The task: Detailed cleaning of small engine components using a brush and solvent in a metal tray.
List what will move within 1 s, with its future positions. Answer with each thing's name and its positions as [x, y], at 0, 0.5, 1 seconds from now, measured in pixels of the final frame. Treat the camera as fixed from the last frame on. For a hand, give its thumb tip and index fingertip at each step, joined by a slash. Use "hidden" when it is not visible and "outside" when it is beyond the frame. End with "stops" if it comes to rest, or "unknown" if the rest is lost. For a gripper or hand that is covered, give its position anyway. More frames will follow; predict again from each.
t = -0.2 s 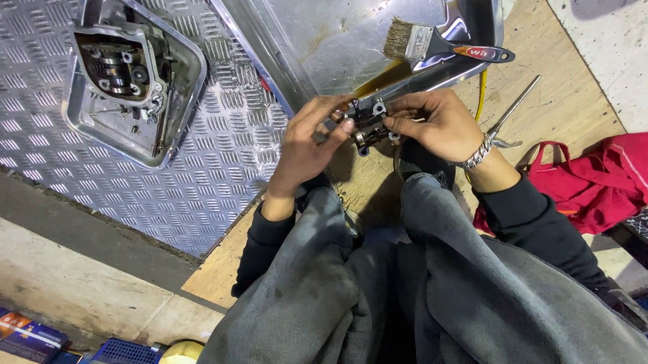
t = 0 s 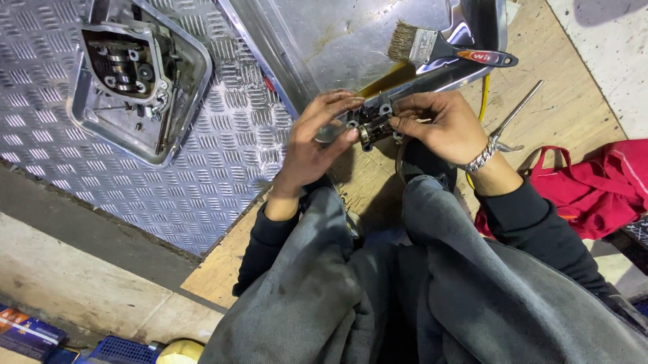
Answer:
small dark metal rocker arm assembly: [372, 121] [382, 75] [348, 27]
left hand: [359, 132]/[359, 100] [366, 94]/[355, 62] [354, 45]/[326, 20]
right hand: [392, 122]/[393, 110] [405, 77]/[408, 60] [438, 72]/[454, 33]

